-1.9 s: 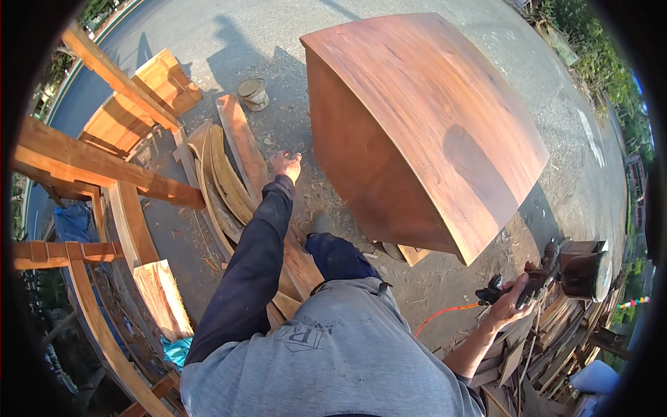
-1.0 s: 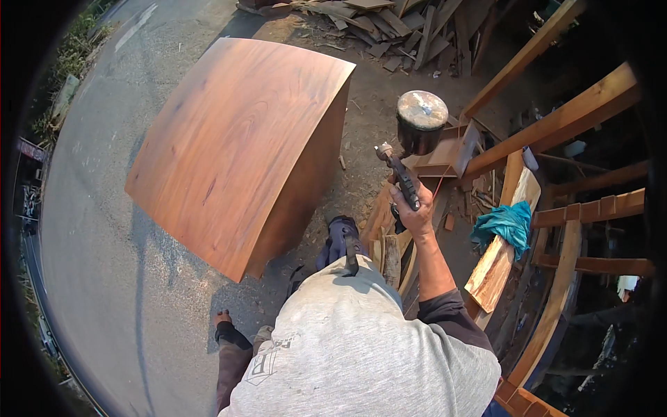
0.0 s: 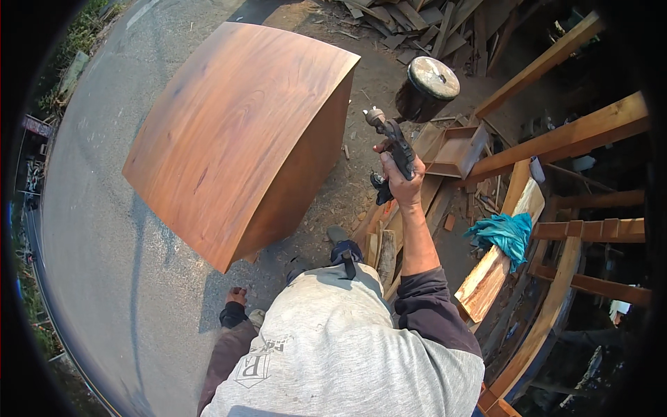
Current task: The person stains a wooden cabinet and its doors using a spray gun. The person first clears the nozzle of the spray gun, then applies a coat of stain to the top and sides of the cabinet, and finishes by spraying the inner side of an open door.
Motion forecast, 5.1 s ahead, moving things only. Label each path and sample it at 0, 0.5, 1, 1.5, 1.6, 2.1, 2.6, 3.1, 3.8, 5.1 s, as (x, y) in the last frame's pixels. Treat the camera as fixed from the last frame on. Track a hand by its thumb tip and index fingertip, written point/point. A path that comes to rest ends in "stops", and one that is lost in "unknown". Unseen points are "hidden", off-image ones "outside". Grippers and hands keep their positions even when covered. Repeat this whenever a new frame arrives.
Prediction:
spray gun with metal cup and orange hose: (404, 123) (407, 171) (391, 209) (446, 117) (452, 89) (445, 7) outside outside outside (493, 8)
left hand: (244, 290)/(242, 288) (291, 275)/(291, 267) (355, 237)/(362, 198) (434, 141)/(430, 141) (441, 114)/(441, 114) (439, 14)/(438, 17) outside outside outside (492, 4)/(485, 4)
right hand: (383, 155)/(384, 143) (389, 208)/(392, 190) (380, 264)/(390, 239) (413, 150)/(427, 132) (428, 125)/(445, 105) (450, 121)/(455, 112) (462, 108)/(465, 109) (480, 41)/(480, 39) (496, 15)/(495, 11) (521, 9)/(518, 9)

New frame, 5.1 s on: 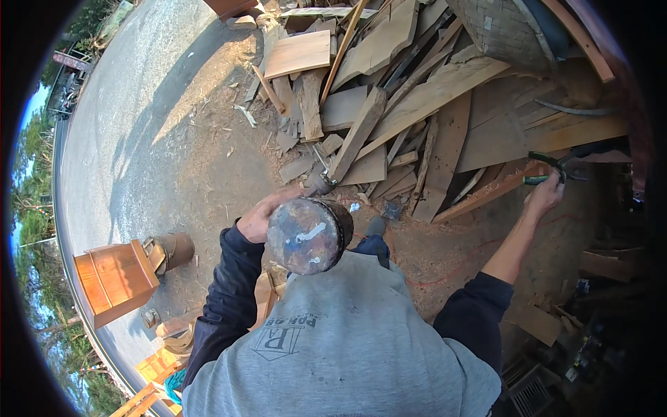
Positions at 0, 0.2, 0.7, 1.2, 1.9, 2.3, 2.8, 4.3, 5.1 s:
spray gun with metal cup and orange hose: (310, 224) (318, 225) (333, 238) (349, 226) (318, 190) (306, 178) (375, 173) (537, 197) (545, 203)
green and black pliers: (552, 169) (429, 215) (355, 209) hidden hidden (504, 172) (538, 153) (547, 156) (547, 156)
left hand: (295, 221)/(305, 195) (305, 223)/(313, 196) (305, 239)/(319, 208) (323, 248)/(332, 224) (302, 225)/(313, 199) (302, 209)/(311, 195) (366, 206)/(371, 190) (477, 194)/(480, 195) (476, 224)/(482, 227)
right hand: (558, 172)/(554, 164) (438, 226)/(433, 214) (378, 244)/(367, 226) (367, 238)/(365, 222) (338, 196)/(331, 181) (497, 179)/(497, 176) (547, 161)/(548, 163) (500, 200)/(514, 194) (508, 208)/(521, 198)

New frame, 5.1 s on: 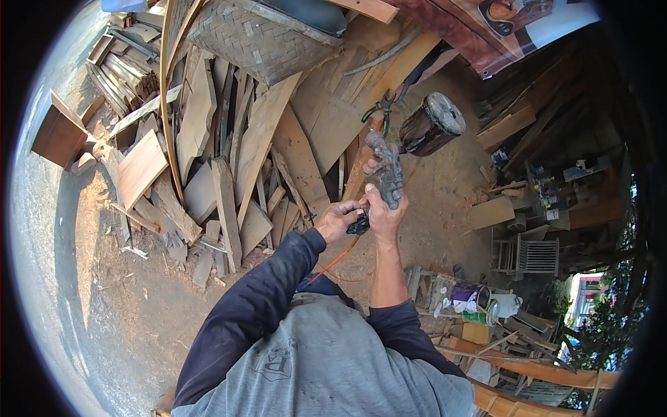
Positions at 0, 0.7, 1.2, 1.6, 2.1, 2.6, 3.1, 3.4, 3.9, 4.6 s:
spray gun with metal cup and orange hose: (401, 151) (402, 161) (374, 175) (382, 161) (393, 151) (399, 148) (414, 142) (422, 141) (408, 138) (426, 120)
left hand: (360, 212)/(367, 209) (373, 241)/(379, 233) (365, 259)/(370, 245) (375, 241)/(381, 229) (392, 218)/(395, 209) (389, 217)/(400, 211) (296, 235)/(293, 215) (277, 249)/(272, 234) (288, 247)/(285, 232) (286, 246)/(282, 234)
right hand: (371, 185)/(376, 168) (368, 219)/(378, 206) (346, 243)/(349, 238) (353, 219)/(359, 212) (368, 208)/(370, 201) (366, 200)/(376, 190) (385, 166)/(388, 162) (392, 157)/(394, 152) (383, 160)/(386, 154) (396, 137)/(402, 130)

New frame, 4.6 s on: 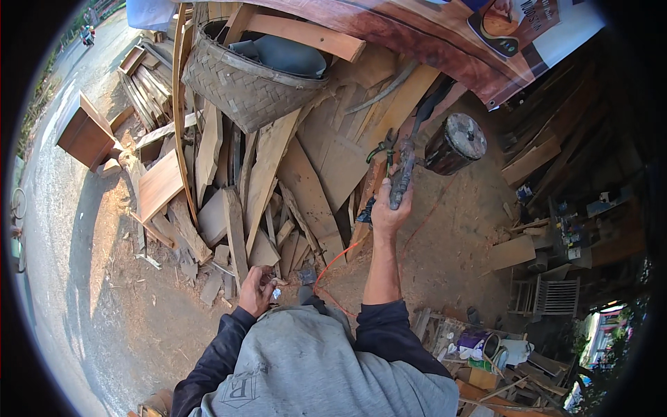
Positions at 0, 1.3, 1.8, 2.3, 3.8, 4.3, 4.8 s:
spray gun with metal cup and orange hose: (422, 162) (299, 203) (254, 260) (230, 299) (229, 325) (263, 317) (278, 316)
green and black pliers: (386, 147) (386, 147) (386, 147) (379, 141) (251, 285) (267, 288) (276, 279)
left hand: (273, 283)/(270, 271) (289, 225)/(278, 216) (246, 268)/(241, 244) (217, 287)/(223, 274) (220, 311)/(219, 292) (240, 314)/(236, 293) (252, 316)/(253, 293)
right hand: (388, 181)/(396, 172) (296, 250)/(299, 225) (379, 161)/(397, 155) (383, 155)/(383, 153) (273, 300)/(262, 283) (294, 302)/(289, 295) (288, 286)/(291, 288)

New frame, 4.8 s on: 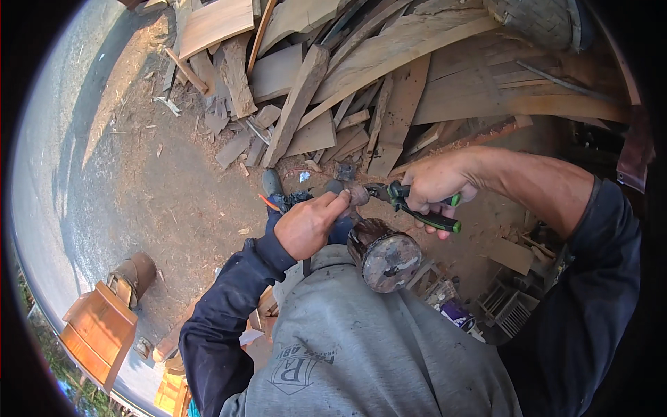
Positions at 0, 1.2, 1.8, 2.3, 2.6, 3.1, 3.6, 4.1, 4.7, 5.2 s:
spray gun with metal cup and orange hose: (370, 238) (422, 152) (524, 165) (536, 162) (551, 178) (532, 154) (489, 157) (530, 169) (530, 175) (442, 151)
green and black pliers: (406, 199) (517, 114) stops
left hand: (330, 224)/(347, 196) (408, 166)/(405, 142) (517, 178)/(505, 149) (456, 185)/(448, 149) (423, 185)/(420, 155) (407, 187)/(403, 162) (351, 199)/(343, 180) (361, 201)/(352, 185) (359, 203)/(351, 187) (296, 210)/(285, 201)
right hand: (417, 215)/(412, 215) (495, 141)/(511, 138) (462, 167)/(474, 158) (502, 159)/(509, 155) (518, 158)/(526, 157) (502, 153)/(516, 153) (456, 166)/(470, 160) (499, 166)/(514, 165) (500, 172)/(514, 168) (417, 180)/(423, 164)

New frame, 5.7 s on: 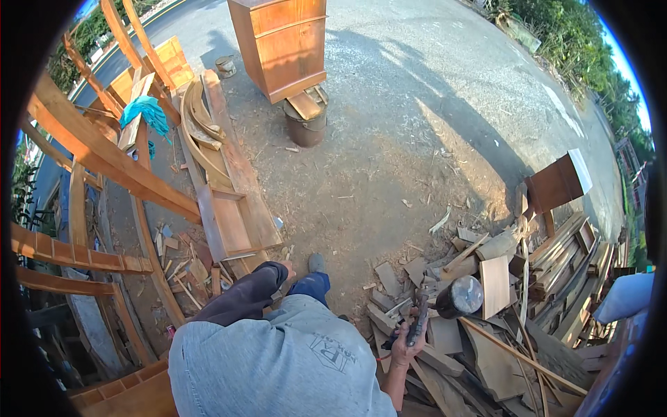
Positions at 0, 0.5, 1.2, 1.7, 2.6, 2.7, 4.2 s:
spray gun with metal cup and orange hose: (438, 310) (389, 66) (341, 5) (299, 16) (355, 2) (354, 3) (343, 11)
left hand: (292, 275)/(286, 270) (254, 234)/(251, 237) (241, 166)/(238, 170) (247, 178)/(245, 183) stops
right hand: (403, 324)/(423, 311) (369, 85)/(379, 75) (330, 15)/(337, 10) (293, 28)/(297, 23) (342, 12)/(349, 8) (341, 13)/(349, 10) (331, 22)/(338, 17)

